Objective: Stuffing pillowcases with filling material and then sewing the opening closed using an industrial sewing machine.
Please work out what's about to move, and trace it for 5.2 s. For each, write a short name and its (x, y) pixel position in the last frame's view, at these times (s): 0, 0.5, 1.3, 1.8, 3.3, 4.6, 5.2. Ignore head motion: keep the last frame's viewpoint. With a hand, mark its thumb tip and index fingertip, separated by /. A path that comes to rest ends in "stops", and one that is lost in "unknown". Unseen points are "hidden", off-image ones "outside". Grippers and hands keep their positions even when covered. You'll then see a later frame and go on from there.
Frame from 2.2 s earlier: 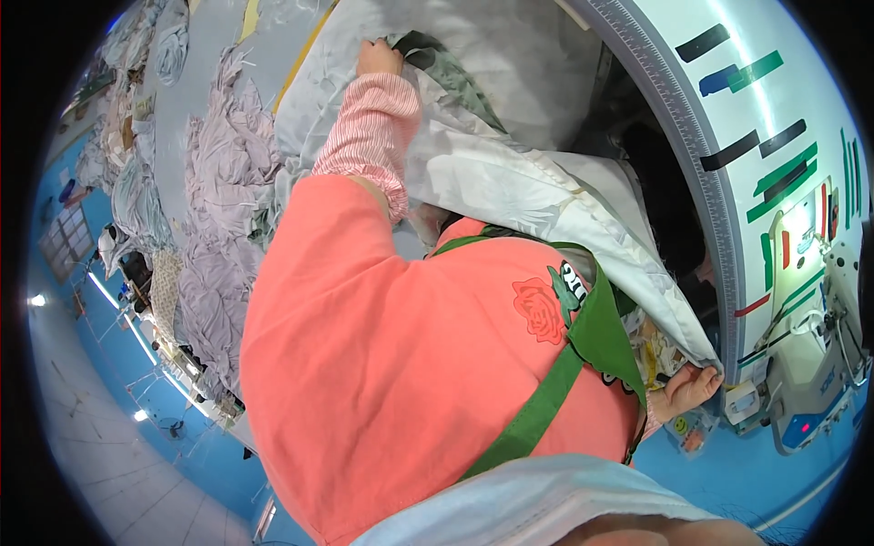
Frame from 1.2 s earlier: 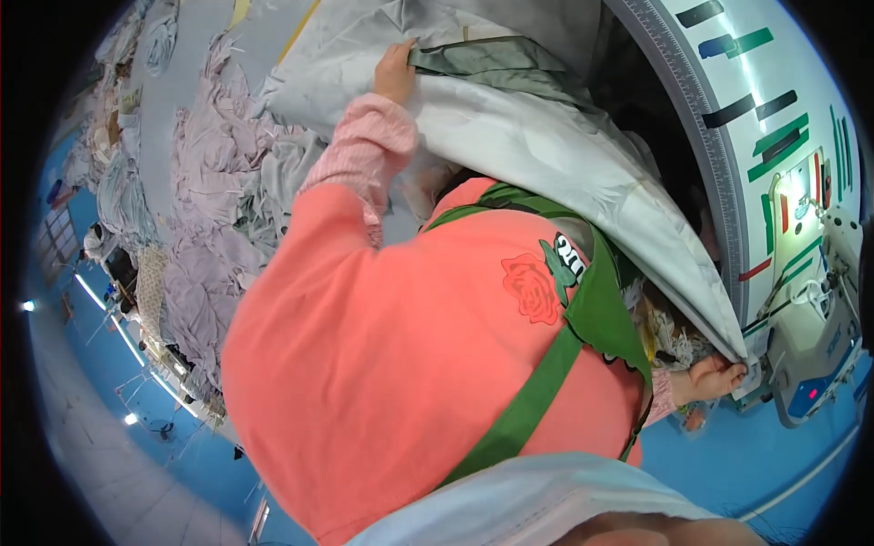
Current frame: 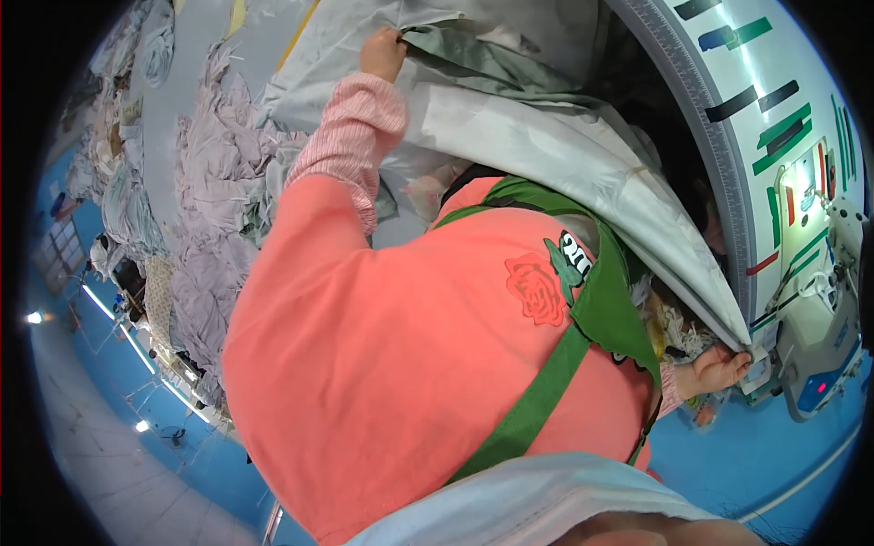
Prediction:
green and white fabric pillowcase: (539, 136) (540, 138) (542, 140) (533, 136) (559, 128) (531, 119) (549, 136)
left hand: (401, 40)/(401, 33) (392, 52)/(401, 38) (404, 54)/(408, 35) (370, 36)/(371, 27) outside outside (456, 13)/(468, 4)
right hand: (747, 360)/(749, 352) (747, 360)/(750, 354) (741, 360)/(746, 353) (744, 358)/(745, 353) (721, 382)/(720, 381) (688, 375)/(684, 374) (690, 384)/(687, 381)

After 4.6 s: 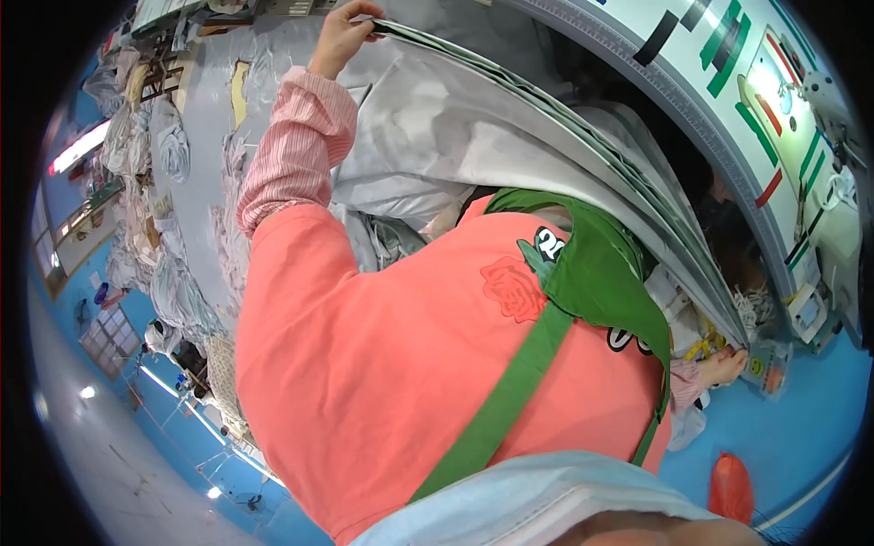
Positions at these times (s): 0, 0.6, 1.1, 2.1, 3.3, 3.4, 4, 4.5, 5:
green and white fabric pillowcase: (505, 136) (534, 147) (521, 133) (498, 103) (612, 138) (620, 141) (628, 146) (642, 145) (636, 95)
brown-handled awl: hidden hidden hidden hidden (808, 232) (808, 232) (808, 232) (804, 201) (818, 239)
left hand: (370, 23)/(379, 16) (419, 62)/(425, 50) (383, 42)/(386, 35) outside outside outside outside outside unknown
right hand: (747, 347)/(744, 348) (752, 357)/(749, 355) (749, 349)/(745, 349) (729, 325)/(728, 323) (798, 267)/(798, 257) (813, 256)/(812, 247) (826, 235)/(824, 234) (789, 201)/(796, 193) (779, 205)/(789, 196)

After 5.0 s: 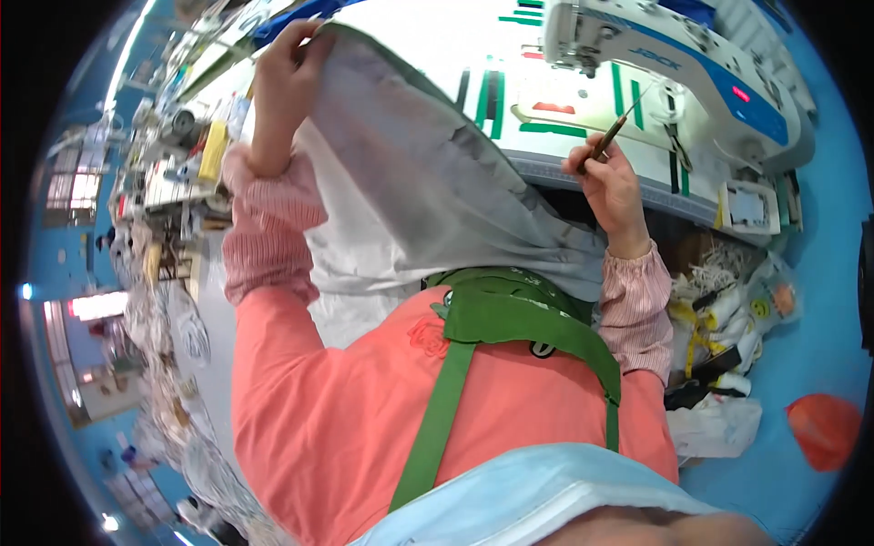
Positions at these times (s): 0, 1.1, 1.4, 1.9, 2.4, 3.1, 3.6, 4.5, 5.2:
green and white fabric pillowcase: (417, 184) (400, 188) (406, 193) (409, 189) (425, 201) (429, 211) (410, 223) (414, 217) (411, 232)
brown-handled awl: (609, 136) (525, 184) (541, 201) (547, 223) (577, 244) (570, 280) (542, 269) (567, 253) (565, 248)
left hand: (330, 36)/(327, 30) (274, 52)/(267, 44) (257, 64)/(250, 59) (239, 64)/(237, 65) (240, 70)/(238, 79) (231, 85)/(233, 88) (213, 105)/(215, 108) (197, 145)/(198, 151) (184, 198)/(193, 204)
right hand: (592, 159)/(591, 144) (505, 188)/(511, 176) (520, 201)/(525, 195) (523, 217)/(530, 208) (553, 234)/(556, 228) (555, 262)/(558, 254) (530, 269)/(528, 259) (557, 259)/(558, 246) (559, 269)/(556, 262)

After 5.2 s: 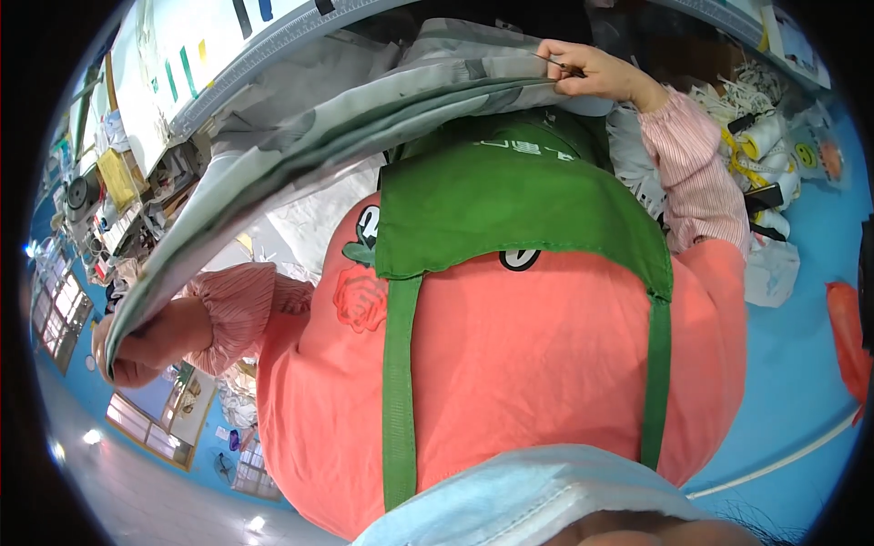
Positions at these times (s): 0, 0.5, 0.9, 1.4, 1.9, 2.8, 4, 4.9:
green and white fabric pillowcase: (328, 143) (340, 119) (340, 117) (324, 118) (365, 103) (394, 89) (415, 67) (428, 78)
brown-handled awl: (563, 67) (610, 84) (614, 76) (651, 69) (710, 92) (640, 25) outside (629, 0)
left hand: (101, 333)/(110, 322) (113, 212)/(116, 208) (113, 210)/(116, 206) (165, 172)/(163, 169) (226, 103)/(225, 100) (217, 141)/(207, 121) (211, 116)/(210, 114) (244, 68)/(223, 67)
right hand: (558, 90)/(551, 81) (590, 80)/(594, 70) (593, 67)/(598, 61) (637, 59)/(628, 54) (691, 74)/(688, 70) (619, 31)/(621, 28) (617, 5)/outside (602, 6)/(608, 4)

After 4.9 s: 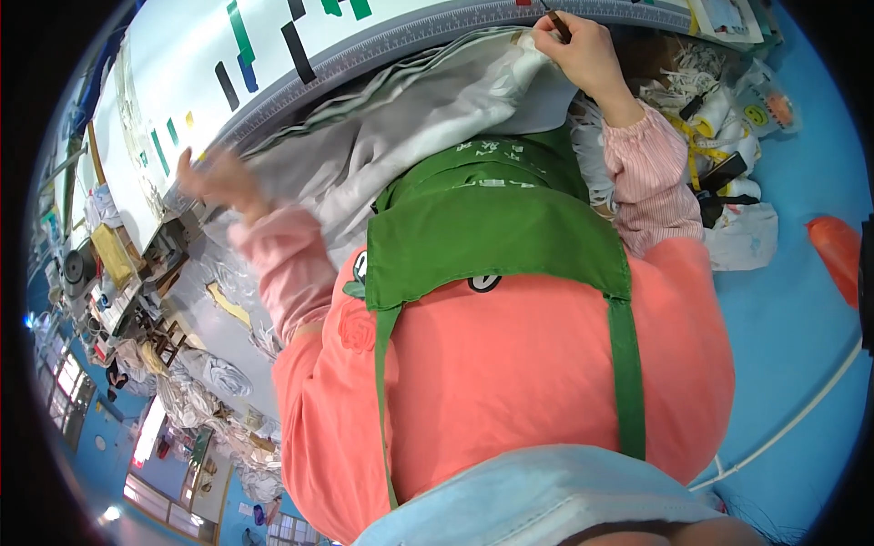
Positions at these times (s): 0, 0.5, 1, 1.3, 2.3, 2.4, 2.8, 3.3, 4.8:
green and white fabric pillowcase: (396, 136) (481, 131) (476, 107) (474, 93) (468, 80) (480, 86) (468, 85) (437, 44) (421, 28)
brown-handled awl: (559, 23) (560, 72) hidden hidden hidden hidden outside hidden hidden
left hand: (223, 145)/(204, 145) (511, 78)/(507, 69) (464, 54)/(461, 52) (460, 45)/(457, 42) (405, 26)/(406, 26) (408, 23)/(408, 22) (430, 11)/(433, 7) outside outside
right hand: (538, 35)/(542, 32) (529, 77)/(528, 66) (531, 105)/(524, 77) (526, 95)/(520, 70) (540, 91)/(524, 89) (604, 44)/(590, 31) (495, 12)/outside outside outside

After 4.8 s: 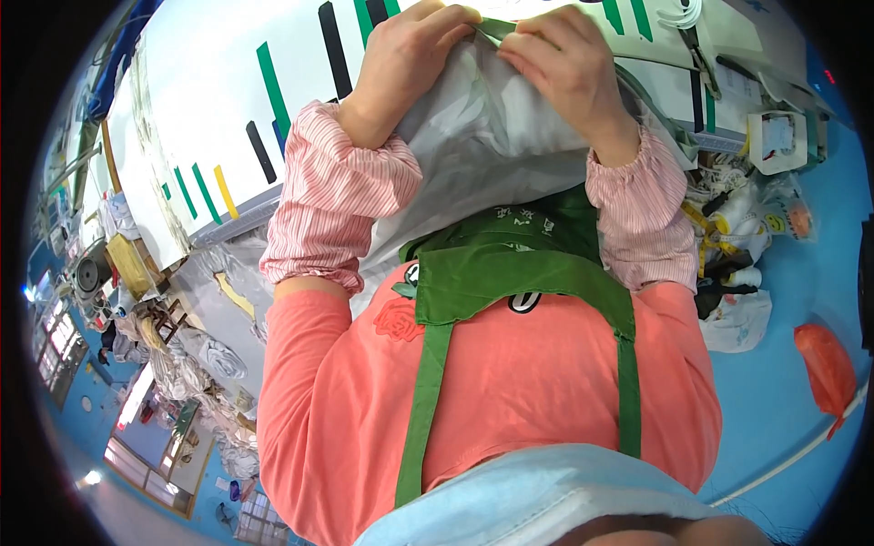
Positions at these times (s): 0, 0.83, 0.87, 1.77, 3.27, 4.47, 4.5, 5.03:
green and white fabric pillowcase: (485, 136) (487, 180) (487, 186) (488, 229) (493, 270) (482, 161) (481, 154) (481, 129)
left hand: (463, 29)/(466, 22) (495, 89)/(485, 79) (495, 97)/(486, 84) (486, 156)/(480, 146) (490, 201)/(478, 198) (470, 22)/(475, 16) (466, 17)/(470, 11) outside
right hand: (509, 43)/(511, 29) (554, 90)/(547, 75) (556, 95)/(548, 80) (572, 152)/(571, 152) (584, 227)/(603, 228) (534, 22)/(534, 13) (528, 17)/(528, 9) outside

